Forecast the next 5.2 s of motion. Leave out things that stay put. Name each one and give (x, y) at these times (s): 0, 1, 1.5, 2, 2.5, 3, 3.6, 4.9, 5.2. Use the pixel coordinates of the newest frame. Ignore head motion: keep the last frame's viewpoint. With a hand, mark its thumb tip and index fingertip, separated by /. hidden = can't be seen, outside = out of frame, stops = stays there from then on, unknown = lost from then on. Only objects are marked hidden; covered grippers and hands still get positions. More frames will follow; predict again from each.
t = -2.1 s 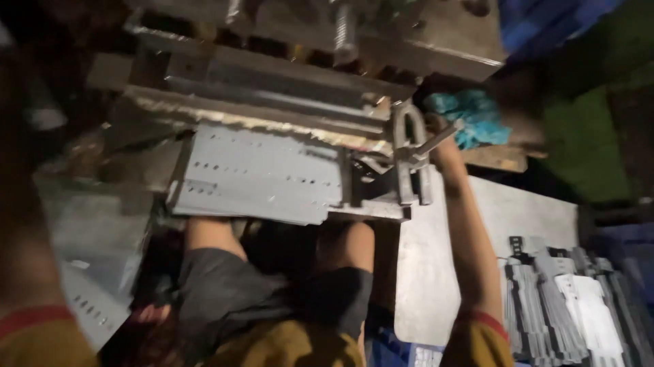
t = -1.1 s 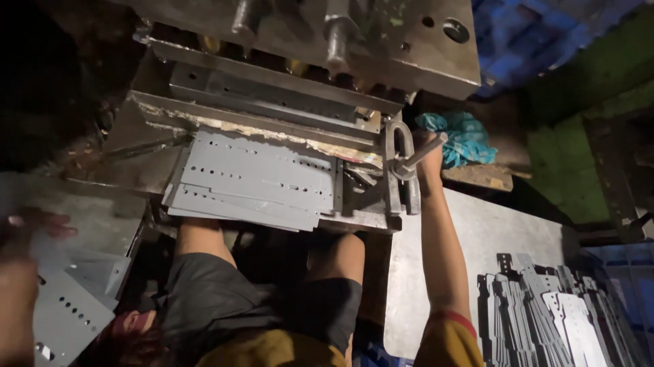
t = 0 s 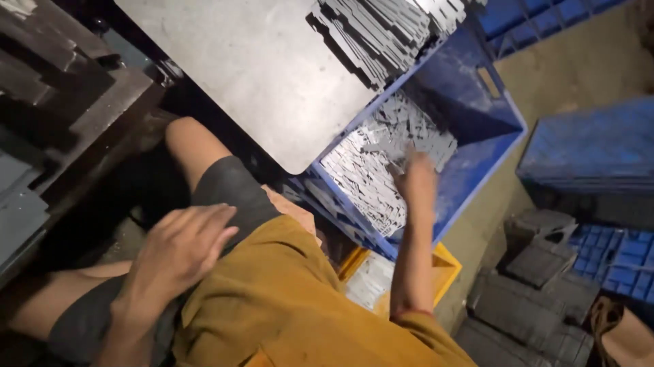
grey perforated metal sheet: outside (24, 231) outside outside outside outside (183, 221) outside outside
grey perforated metal sheet: hidden hidden (79, 168) (79, 168) (45, 200) (11, 284) outside (191, 197) (207, 213)
left hand: (236, 239)/(232, 212) (93, 256)/(72, 215) outside (128, 157)/(69, 122) (33, 242)/(21, 218) (33, 323)/(26, 310) outside outside (54, 136)/(106, 129)
right hand: (384, 174)/(395, 152) (228, 244)/(219, 230) (240, 233)/(229, 219) (249, 234)/(239, 223) (247, 215)/(237, 203) (86, 94)/(66, 90) (260, 174)/(259, 187) (254, 168)/(261, 185) (256, 160)/(255, 171)

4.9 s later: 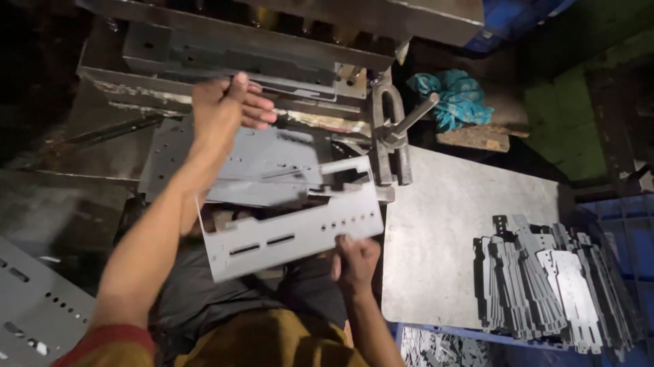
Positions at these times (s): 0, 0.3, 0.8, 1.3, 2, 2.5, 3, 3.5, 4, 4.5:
grey perforated metal sheet: (250, 71) (257, 78) (257, 78) (378, 221) (418, 238) stops
grey perforated metal sheet: (291, 219) (290, 238) (218, 177) (252, 57) (262, 78) (303, 174) (415, 245) stops
grey perforated metal sheet: (250, 155) (250, 155) (250, 155) (250, 155) (176, 129) (200, 103) (247, 82) (261, 79) (261, 79) (251, 131)
grey perforated metal sheet: hidden hidden hidden hidden (259, 165) (259, 165) (259, 165) (259, 165) (212, 171) (145, 99)
left hand: (241, 73)/(254, 88) (276, 134)/(294, 146) (190, 190)/(198, 162) (239, 72)/(248, 85) (156, 191)/(150, 166) (202, 135)/(212, 131) (238, 97)/(246, 106) (288, 125)/(284, 120) (192, 221)/(195, 198) (188, 138)/(193, 140)
right hand: (347, 235)/(340, 250) (352, 231)/(344, 237) (306, 102)/(293, 98) (424, 257)/(425, 260) (320, 172)/(314, 163) (370, 208)/(355, 217) (455, 283)/(441, 277) (375, 240)/(395, 222) (357, 230)/(365, 219) (320, 156)/(309, 170)

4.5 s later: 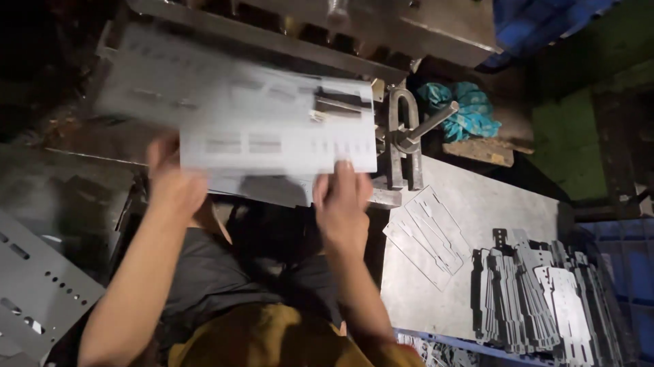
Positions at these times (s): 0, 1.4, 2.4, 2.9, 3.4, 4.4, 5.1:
grey perforated metal sheet: (278, 127) (270, 68) (290, 95) (464, 241) (439, 246) hidden hidden
grey perforated metal sheet: (179, 87) (302, 188) (198, 136) (267, 84) (247, 138) (283, 69) (283, 69)
grey perforated metal sheet: (284, 148) (284, 148) (284, 148) (284, 148) (284, 148) (284, 148) (271, 169)
left hand: (211, 129)/(216, 131) (249, 73)/(261, 71) (182, 159)/(194, 126) (233, 88)/(254, 103) (231, 150)/(249, 151) (302, 156)/(295, 124) (271, 206)/(301, 160)
right hand: (341, 158)/(328, 171) (367, 215)/(353, 233) (339, 118)/(318, 122) (481, 309)/(467, 308) (411, 273)/(403, 268) (389, 249)/(382, 247) (362, 239)/(357, 234)

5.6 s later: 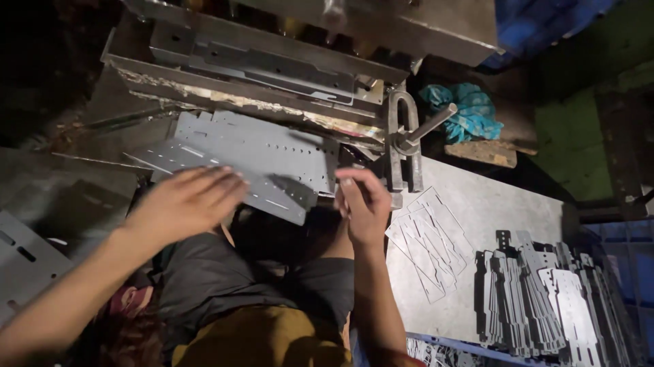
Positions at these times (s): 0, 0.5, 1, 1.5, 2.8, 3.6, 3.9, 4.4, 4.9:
grey perforated metal sheet: (271, 75) (285, 167) (426, 228) hidden hidden hidden hidden hidden hidden
grey perforated metal sheet: (220, 181) (200, 100) (261, 71) (261, 71) (306, 235) (269, 71) (267, 79) (267, 79) (461, 239)
grey perforated metal sheet: (266, 151) (266, 151) (266, 151) (149, 173) (268, 73) (293, 230) (316, 225) (189, 161) (256, 64)
left hand: (224, 206)/(239, 182) (197, 133)/(202, 134) (262, 208)/(272, 161) (128, 190)/(137, 192) (273, 215)/(302, 200) (255, 71)/(271, 87) (292, 183)/(314, 189) (177, 184)/(190, 156) (247, 84)/(259, 101)
right hand: (344, 176)/(337, 171) (344, 201)/(342, 197) (428, 276)/(418, 267) (321, 200)/(317, 187) (340, 190)/(332, 198) (359, 243)/(351, 250) (369, 226)/(358, 224) (312, 103)/(296, 104) (459, 293)/(449, 289)

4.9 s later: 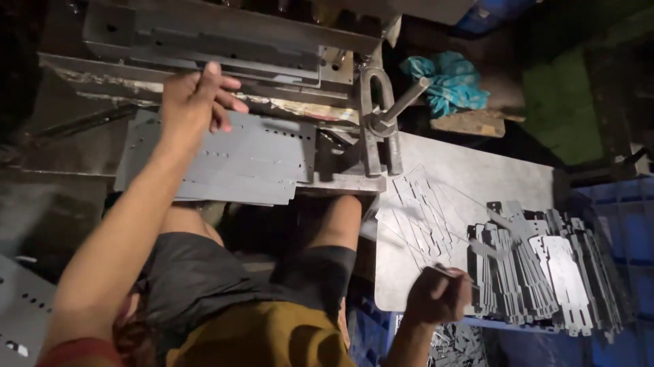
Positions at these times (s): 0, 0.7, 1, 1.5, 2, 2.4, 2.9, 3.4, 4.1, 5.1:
grey perforated metal sheet: (450, 224) (411, 222) hidden hidden hidden hidden hidden hidden hidden hidden
grey perforated metal sheet: (230, 56) (223, 62) (223, 62) (223, 62) (274, 198) (424, 226) hidden hidden hidden hidden
grey perforated metal sheet: (240, 148) (79, 174) (60, 178) (36, 189) (218, 83) (230, 65) (230, 65) (230, 65) (258, 242) (204, 185)
grey perforated metal sheet: hidden (234, 155) (219, 149) (212, 148) (212, 148) (212, 148) (177, 139) (61, 140) (222, 72) (222, 72)
left hand: (223, 77)/(238, 94) (81, 214)/(82, 208) (64, 219)/(68, 223) (23, 237)/(30, 235) (198, 101)/(204, 99) (257, 167)/(247, 133) (200, 189)/(207, 146) (117, 190)/(118, 184) (267, 163)/(266, 159) (162, 196)/(187, 171)
right hand: (450, 276)/(440, 273) (304, 190)/(296, 181) (233, 206)/(214, 156) (232, 171)/(234, 144) (353, 228)/(338, 226) (450, 283)/(435, 269) (319, 189)/(316, 179) (293, 99)/(281, 97) (340, 232)/(330, 241) (289, 100)/(274, 103)

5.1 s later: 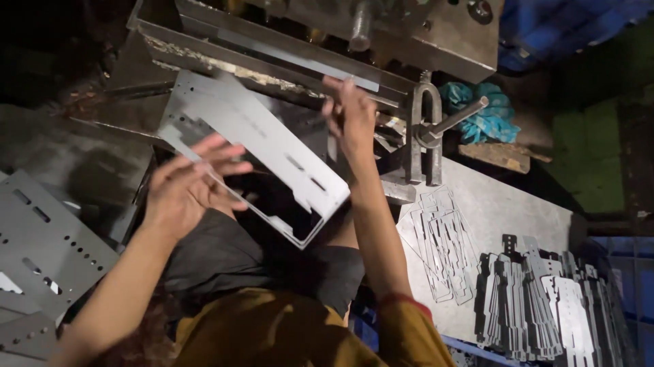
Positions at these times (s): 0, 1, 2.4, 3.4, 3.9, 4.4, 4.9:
grey perforated metal sheet: (255, 163) (293, 60) hidden hidden hidden hidden hidden
grey perforated metal sheet: (301, 63) (338, 240) (287, 56) hidden hidden hidden hidden
grey perforated metal sheet: (243, 116) (243, 116) (228, 125) (223, 70) (276, 69) (288, 53) (288, 53)
grey perforated metal sheet: hidden hidden hidden (269, 131) (269, 131) (269, 131) (239, 123)
left hand: (214, 169)/(238, 149) (311, 205)/(337, 198) (224, 167)/(247, 148) (213, 103)/(226, 88) (258, 83)/(256, 81) (288, 128)/(287, 105) (196, 162)/(203, 149)
right hand: (342, 92)/(326, 94) (375, 193)/(362, 197) (341, 185)/(339, 174) (376, 243)/(369, 237) (292, 228)/(284, 225) (287, 164)/(280, 173) (269, 193)/(253, 197)

